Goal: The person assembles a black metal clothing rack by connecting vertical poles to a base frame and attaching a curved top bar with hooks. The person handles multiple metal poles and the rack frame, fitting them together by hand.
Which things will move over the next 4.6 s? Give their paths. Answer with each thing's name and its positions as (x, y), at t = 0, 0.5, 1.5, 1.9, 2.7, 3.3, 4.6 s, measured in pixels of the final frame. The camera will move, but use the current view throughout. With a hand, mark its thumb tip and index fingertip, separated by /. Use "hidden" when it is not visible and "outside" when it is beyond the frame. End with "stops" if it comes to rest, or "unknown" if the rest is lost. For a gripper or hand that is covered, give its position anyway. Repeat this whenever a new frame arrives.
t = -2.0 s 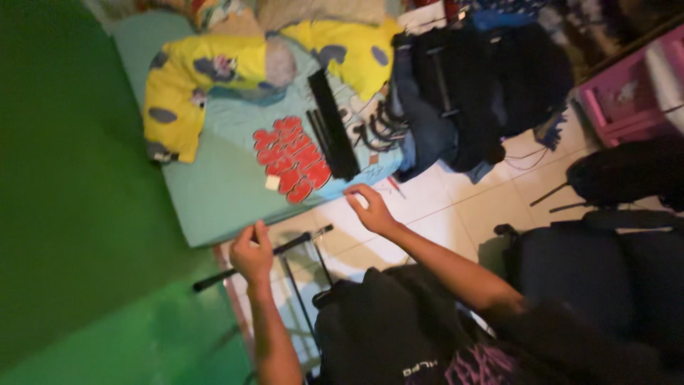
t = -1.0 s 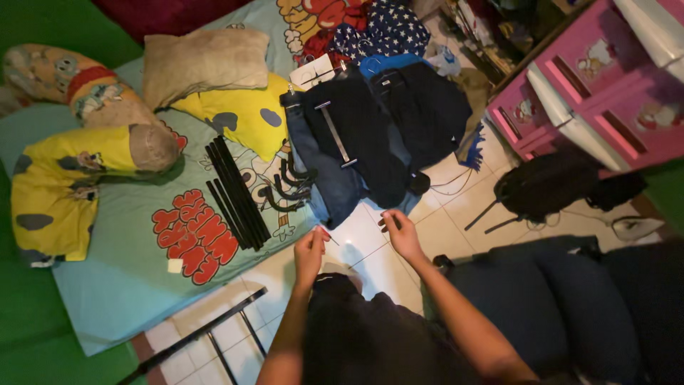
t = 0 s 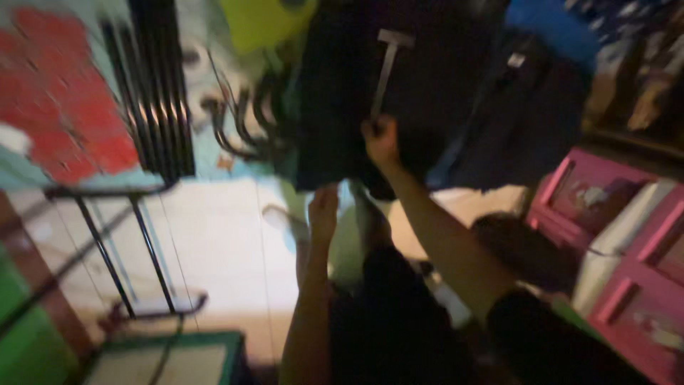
black crossbar with T-shaped ends: (384, 80) (329, 194) outside outside outside outside outside
left hand: (332, 189)/(338, 191) (321, 249)/(314, 238) outside outside outside outside outside
right hand: (361, 120)/(377, 113) (333, 194)/(345, 189) outside outside outside outside outside

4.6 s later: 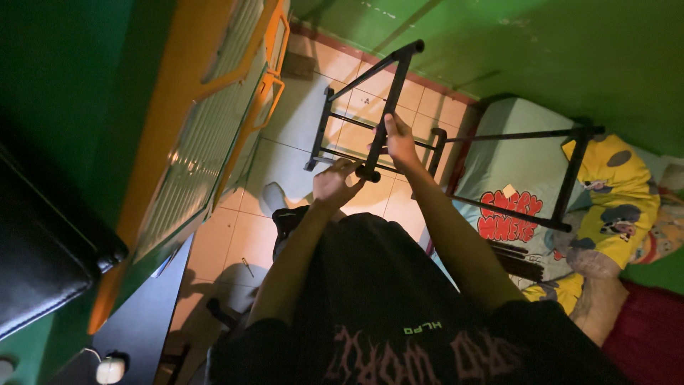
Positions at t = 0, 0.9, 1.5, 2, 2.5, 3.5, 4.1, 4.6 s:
left hand: (363, 181)/(360, 162) (365, 181)/(362, 162) (363, 182)/(360, 166) (366, 181)/(362, 165) (366, 181)/(364, 168) (359, 185)/(365, 166) (389, 84)/(389, 53) (398, 69)/(399, 57)
right hand: (390, 115)/(382, 114) (367, 147)/(365, 148) (369, 148)/(370, 155) (368, 148)/(369, 154) (385, 139)/(406, 118) (356, 146)/(383, 120) (400, 65)/(416, 43) (401, 74)/(410, 48)

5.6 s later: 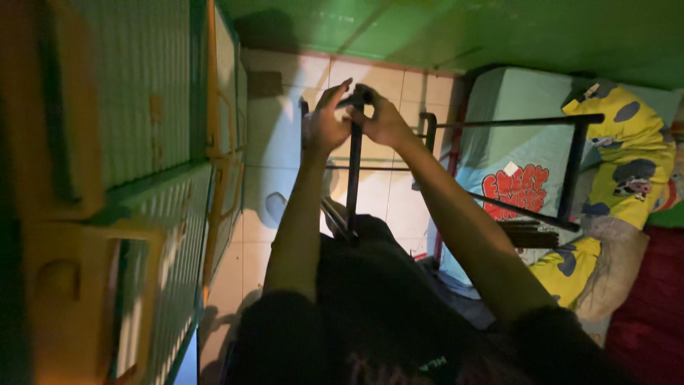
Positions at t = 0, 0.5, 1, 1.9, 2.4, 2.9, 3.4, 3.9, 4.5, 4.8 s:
black crossbar with T-shaped ends: (355, 169) (352, 178) (348, 182) (362, 169) (368, 165) (363, 152) (355, 140) (357, 148) (361, 165) hidden
left hand: (350, 117)/(347, 89) (365, 113)/(353, 96) (362, 119)/(347, 109) (348, 239)/(358, 221) (359, 239)/(355, 210) (354, 233)/(346, 203) (343, 220)/(326, 193) (346, 159)/(336, 131) (370, 109)/(359, 94) (365, 108)/(350, 100)
right hand: (351, 112)/(358, 91) (346, 53)/(346, 39) (330, 58)/(341, 24) (369, 199)/(371, 176) (354, 205)/(373, 174) (333, 196)/(354, 166) (321, 198)/(345, 166) (382, 144)/(377, 134) (417, 37)/(406, 28) (333, 68)/(341, 49)

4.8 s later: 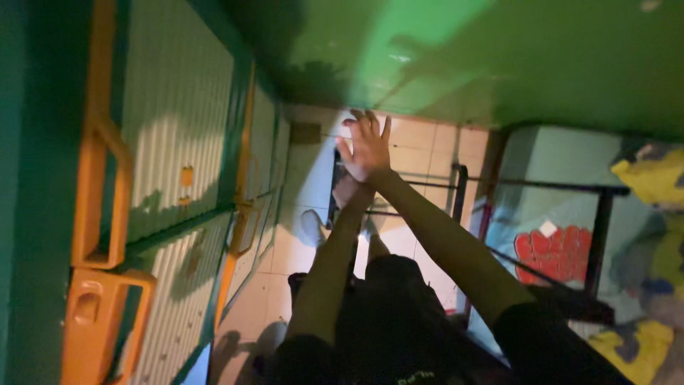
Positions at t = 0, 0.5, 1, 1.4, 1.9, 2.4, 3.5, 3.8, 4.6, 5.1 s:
black crossbar with T-shaped ends: hidden hidden hidden (361, 221) (389, 178) (395, 174) (397, 213) stops
left hand: (370, 165)/(357, 156) (371, 166)/(356, 161) (373, 164)/(354, 150) (388, 160)/(357, 136) (379, 211)/(372, 197) (377, 204)/(388, 203) (397, 155)/(385, 140) (395, 155)/(390, 147) (490, 213)/(499, 188) (563, 282)/(575, 273)
right hand: (333, 134)/(344, 117) (323, 133)/(332, 115) (331, 135)/(340, 122) (398, 182)/(402, 169) (373, 224)/(378, 211) (368, 216)/(379, 206) (456, 118)/(440, 114) (385, 108)/(398, 102) (557, 278)/(547, 275) outside/(671, 283)

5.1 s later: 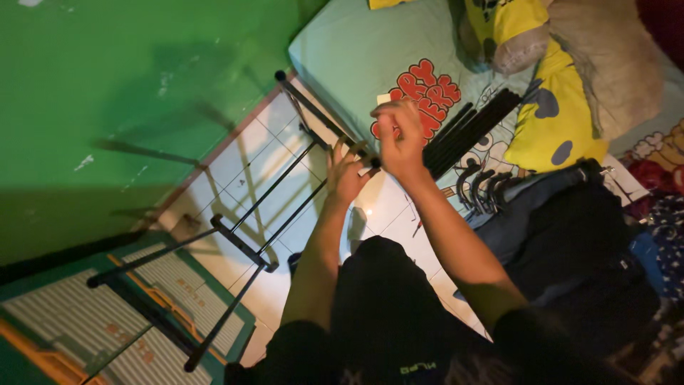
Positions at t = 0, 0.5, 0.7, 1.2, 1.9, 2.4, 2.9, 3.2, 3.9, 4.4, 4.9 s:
left hand: (377, 172)/(375, 157) (380, 172)/(373, 146) (368, 166)/(362, 148) (358, 118)/(352, 112) (379, 110)/(369, 87) (388, 149)/(386, 142) (436, 149)/(438, 142) (487, 191)/(490, 188) (470, 172)/(469, 170) (449, 182)/(441, 177) (446, 178)/(440, 174)
right hand: (383, 119)/(380, 121) (347, 133)/(355, 117) (352, 102)/(351, 97) (269, 42)/(268, 43) (311, 61)/(313, 53) (411, 144)/(411, 144) (517, 215)/(512, 215) (539, 229)/(531, 229) (517, 193)/(509, 194) (489, 172)/(486, 173) (478, 170)/(475, 170)

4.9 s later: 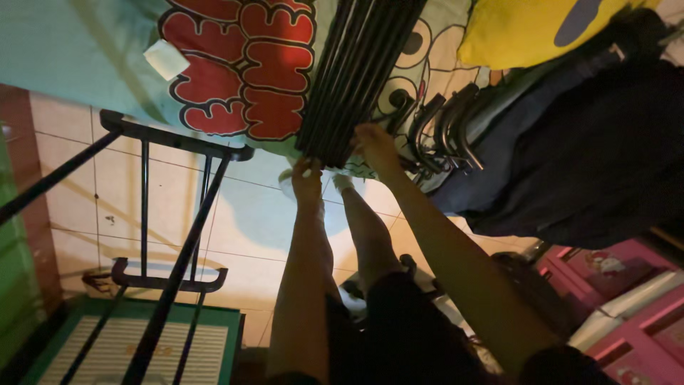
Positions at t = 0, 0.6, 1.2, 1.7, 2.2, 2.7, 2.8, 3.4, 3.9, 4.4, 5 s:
long black metal pole: (355, 59) (355, 59) (373, 65) (367, 80) (354, 86) (331, 103) (313, 117) hidden hidden hidden hidden
left hand: (318, 161)/(310, 154) (324, 163)/(323, 157) (332, 177)/(329, 169) (318, 153)/(310, 147) (335, 180)/(334, 180) (298, 355)/(291, 358) outside outside outside outside outside
right hand: (361, 131)/(358, 129) (348, 125)/(352, 118) (347, 127)/(347, 125) (350, 124)/(354, 124) (335, 158)/(336, 153) (256, 310)/(263, 309) outside unknown

